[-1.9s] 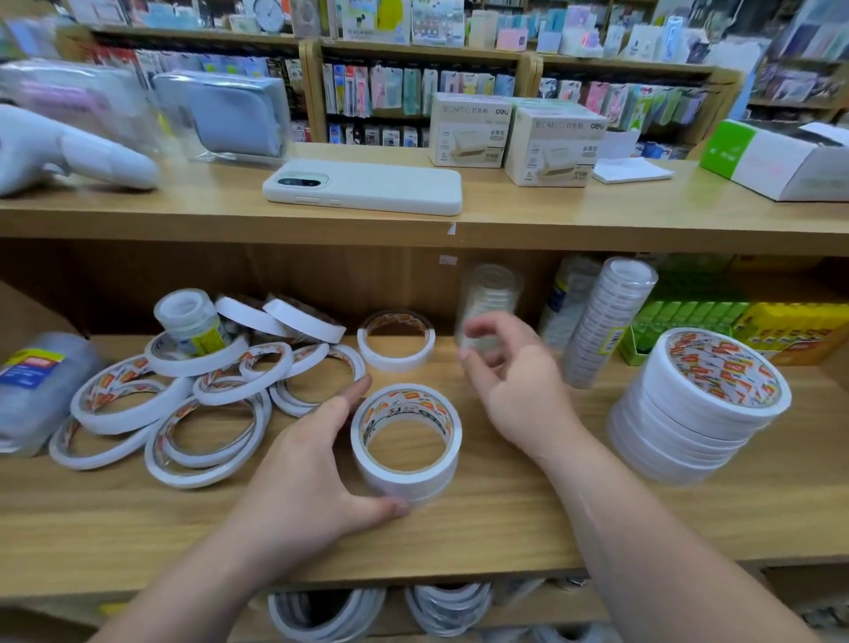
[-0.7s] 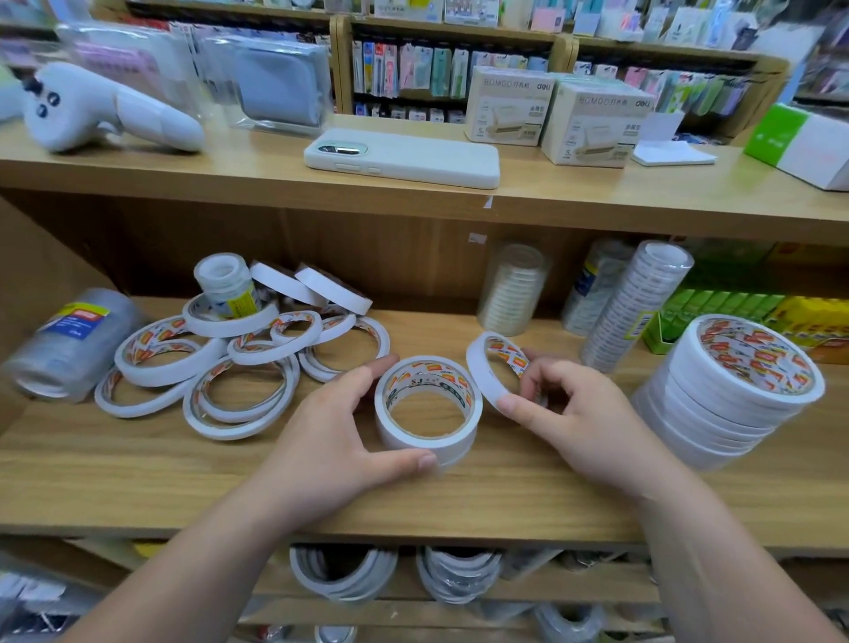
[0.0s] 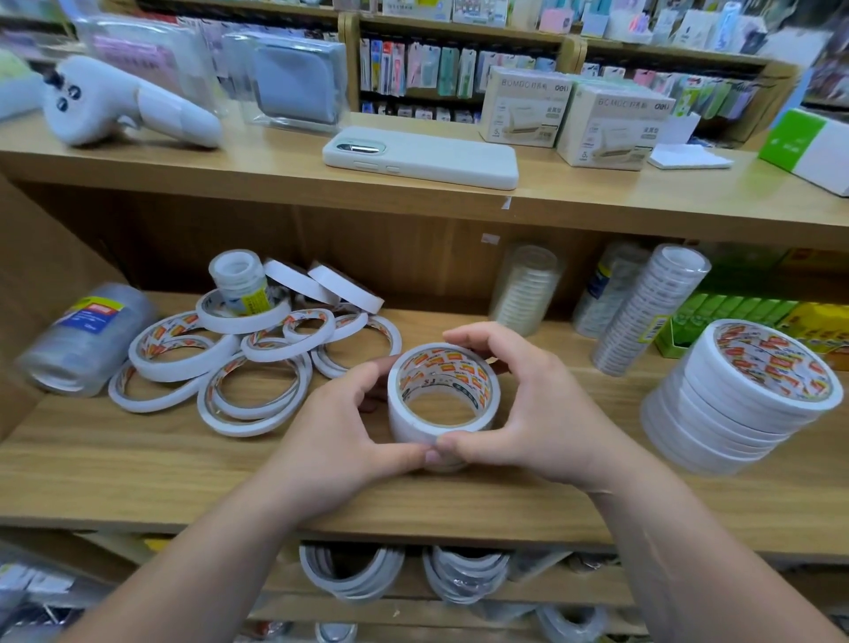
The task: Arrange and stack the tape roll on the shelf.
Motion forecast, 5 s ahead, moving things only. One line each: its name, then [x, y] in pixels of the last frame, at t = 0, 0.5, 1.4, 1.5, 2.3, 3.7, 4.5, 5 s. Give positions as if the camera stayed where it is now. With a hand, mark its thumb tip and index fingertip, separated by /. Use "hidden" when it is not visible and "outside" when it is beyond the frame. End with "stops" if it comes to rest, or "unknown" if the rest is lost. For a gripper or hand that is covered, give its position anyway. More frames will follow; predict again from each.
short stack of wide white tape rolls: [438, 427] [445, 422] [473, 389] [481, 386] [558, 383] [537, 393] [526, 377] [525, 375]
wide white tape roll: [443, 391] [445, 391] [474, 362] [482, 359] [563, 360] [547, 363] [533, 354] [532, 352]
wide white tape roll: [346, 288] [346, 288] [346, 288] [346, 288] [346, 288] [552, 342] [536, 339] [537, 338]
wide white tape roll: [300, 281] [300, 281] [300, 281] [300, 281] [300, 281] [300, 281] [300, 281] [342, 281]
left hand: [439, 459]/[409, 353] [445, 484]/[420, 364] [464, 441]/[445, 344] [473, 437]/[455, 343] [283, 361]/[257, 328] [540, 415]/[506, 304] [471, 331]/[440, 261] [342, 280]/[343, 271]
right hand: [435, 443]/[443, 341] [467, 472]/[477, 365] [479, 440]/[502, 329] [486, 434]/[510, 330] [387, 366]/[386, 320] [550, 395]/[567, 385] [508, 422]/[568, 315] [500, 421]/[557, 327]

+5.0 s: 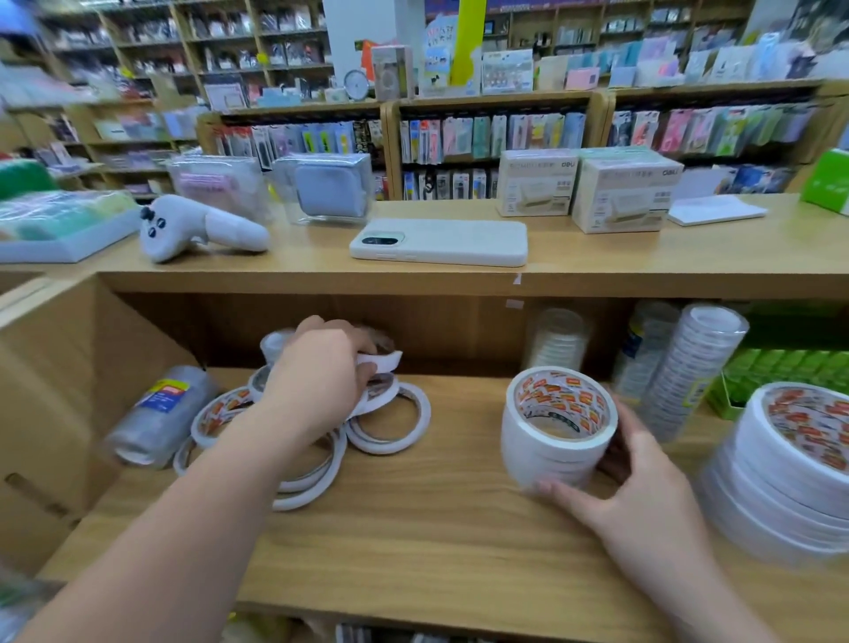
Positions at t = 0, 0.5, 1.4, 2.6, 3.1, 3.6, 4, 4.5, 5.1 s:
short stack of wide white tape rolls: [553, 447] [560, 462] [554, 451] [484, 389] [477, 382] stops
wide white tape roll: [558, 423] [566, 426] [557, 424] [485, 369] [476, 357] hidden hidden hidden hidden
wide white tape roll: [562, 407] [568, 412] [558, 409] [485, 355] [477, 345] hidden hidden hidden hidden
wide white tape roll: [371, 355] [563, 392] [560, 393] [484, 337] [480, 329] [480, 329] [480, 329] [480, 329] hidden
wide white tape roll: [223, 416] [223, 416] [223, 416] [223, 416] [223, 416] [240, 414] [293, 402] [486, 381] [484, 329]
left hand: [372, 354]/[374, 344] [534, 424]/[545, 412] [572, 452]/[536, 371] [483, 378]/[452, 339] [416, 386]/[406, 340] [255, 438]/[248, 437] [283, 441]/[294, 444] [446, 405]/[462, 398] [458, 354]/[438, 321]
right hand: [532, 496]/[587, 393] [631, 417]/[604, 380] [589, 414]/[586, 373] [505, 371]/[521, 355] [489, 401]/[492, 382] [363, 423]/[366, 404] [351, 441]/[381, 363] [477, 436]/[517, 335] [462, 352]/[530, 317]

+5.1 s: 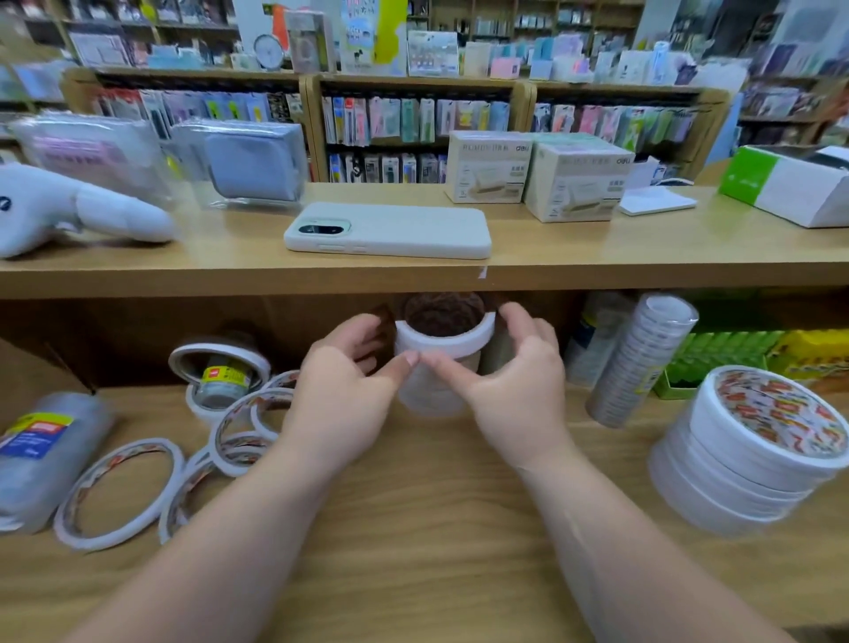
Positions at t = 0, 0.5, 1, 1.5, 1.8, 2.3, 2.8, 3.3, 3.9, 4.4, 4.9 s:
thin white tape roll: [249, 432] [249, 432] [249, 432] [253, 435] [294, 422] [341, 476] [338, 476] [417, 541] [575, 625] [575, 625] [473, 572]
thin white tape roll: [222, 510] [222, 510] [222, 510] [222, 510] [222, 510] [228, 472] [223, 480] [300, 533] [494, 541] [460, 539] [448, 528]
thin white tape roll: [119, 492] [119, 492] [119, 492] [119, 492] [119, 492] [119, 492] [119, 492] [119, 492] [119, 492] [119, 492] [139, 469]
left hand: [417, 355]/[392, 319] [421, 347]/[394, 329] [408, 372]/[374, 311] [239, 558]/[210, 525] [229, 564]/[215, 513] [264, 512]/[232, 397] [257, 543]/[232, 402] [336, 615]/[306, 445] [540, 638]/[487, 447] [475, 624]/[372, 439] [272, 488]/[180, 464]
right hand: [425, 354]/[491, 311] [462, 342]/[502, 308] [460, 364]/[488, 330] [277, 485]/[270, 443] [318, 452]/[322, 443] [357, 529]/[382, 506] [357, 526]/[393, 435] [418, 596]/[437, 420] [549, 613]/[545, 452] [503, 625]/[498, 449] [443, 635]/[450, 435]

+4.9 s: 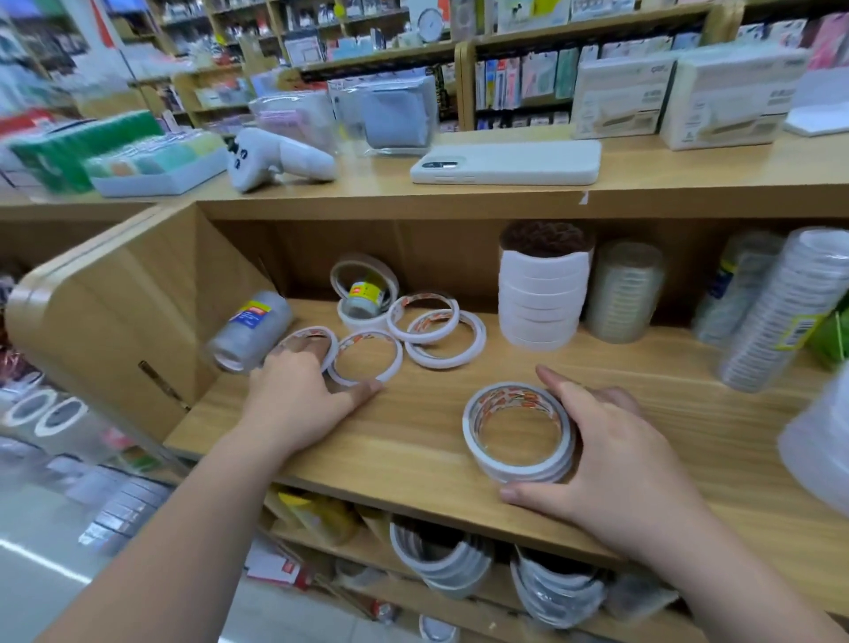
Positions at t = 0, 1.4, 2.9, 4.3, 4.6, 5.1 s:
thin white tape roll: [521, 443] [527, 445] [537, 452] [531, 414] [535, 418] [667, 426]
thin white tape roll: [517, 428] [524, 429] [536, 437] [536, 402] [540, 407] [669, 405]
thin white tape roll: [304, 351] [367, 369] [529, 413] [544, 380] [546, 385] [675, 371]
thin white tape roll: [365, 358] [369, 377] [536, 426] [540, 390] [543, 395] [676, 388]
left hand: [385, 374]/[328, 353] [402, 398]/[353, 327] [503, 362]/[472, 312] [540, 458]/[533, 350] [546, 463]/[525, 333] [703, 501]/[660, 333]
right hand: [496, 501]/[534, 358] [502, 510]/[543, 349] [544, 476]/[574, 375] [516, 456]/[602, 358] [521, 445]/[601, 353] [663, 473]/[736, 319]

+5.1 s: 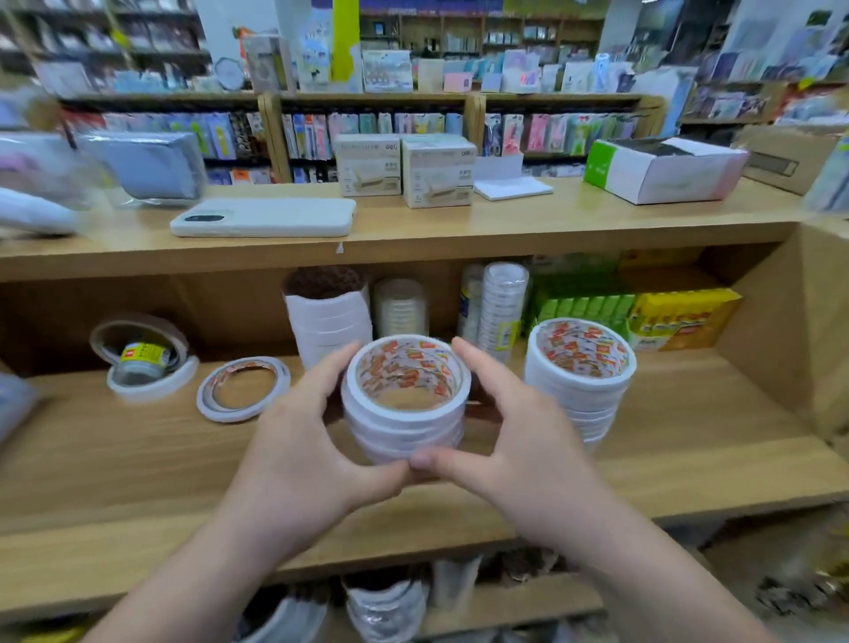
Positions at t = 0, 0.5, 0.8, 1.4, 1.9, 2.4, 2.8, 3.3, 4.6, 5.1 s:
thin white tape roll: [406, 379] [598, 305] [601, 304] [607, 306] [685, 273] [665, 406] [656, 409] stops
thin white tape roll: [406, 392] [595, 318] [599, 317] [605, 318] [678, 283] [663, 414] [655, 418] stops
thin white tape roll: hidden hidden hidden hidden [591, 324] [592, 326] [570, 287] [458, 422] [431, 447] [431, 447]
tall stack of white tape rolls: [578, 378] [578, 378] [582, 387] [586, 387] [598, 388] [611, 387] [621, 389] [611, 384] [570, 391] [548, 398]
left hand: [428, 476]/[392, 351] [608, 379]/[571, 291] [563, 321]/[573, 292] [588, 349]/[566, 300] [633, 379]/[532, 290] [638, 375]/[563, 304] [618, 329]/[547, 270] [504, 461]/[443, 394] [530, 341]/[533, 336] [511, 344]/[522, 339]
right hand: [409, 463]/[448, 332] [606, 376]/[628, 268] [673, 327]/[635, 266] [614, 359]/[615, 255] [685, 312]/[696, 244] [639, 441]/[673, 369] [673, 384]/[662, 276] [602, 366]/[612, 271] [627, 341]/[597, 305] [590, 340]/[553, 322]

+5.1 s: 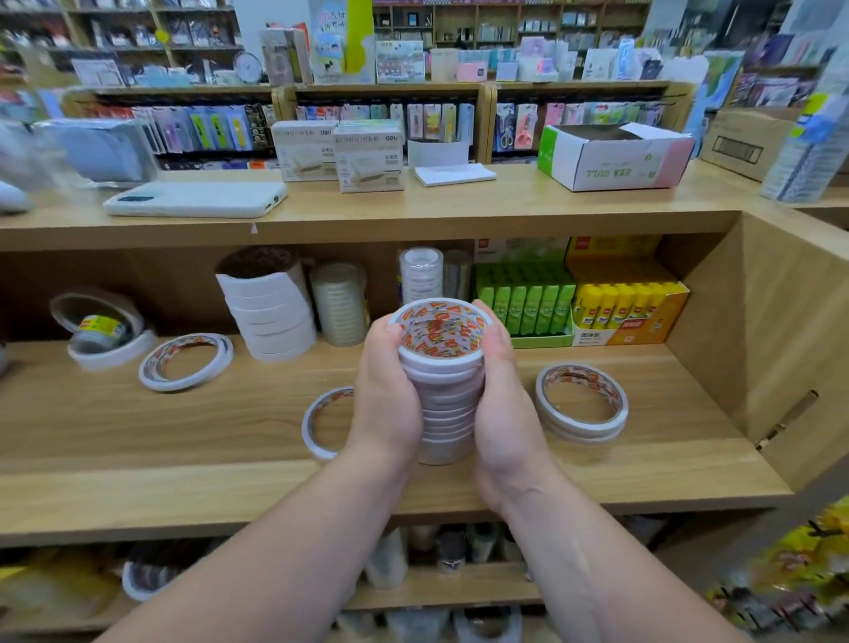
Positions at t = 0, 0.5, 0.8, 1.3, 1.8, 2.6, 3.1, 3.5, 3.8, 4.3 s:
tall stack of white tape rolls: [440, 381] [443, 379] [438, 378] [449, 388] [443, 382] [152, 359] [185, 360] [193, 368] [203, 368] [227, 356]
left hand: [402, 325]/[433, 322] [408, 302]/[421, 292] [442, 345]/[416, 306] [403, 349]/[424, 320] [396, 343]/[421, 320] [97, 318]/[162, 308] [147, 442]/[160, 344] [161, 453]/[167, 349] [127, 387]/[146, 329] [150, 408]/[164, 361]
right hand: [483, 324]/[458, 306] [481, 298]/[454, 292] [437, 343]/[460, 300] [493, 347]/[481, 315] [488, 341]/[467, 307] [163, 316]/[189, 305] [165, 444]/[207, 344] [157, 460]/[217, 352] [172, 456]/[233, 351] [183, 437]/[260, 354]

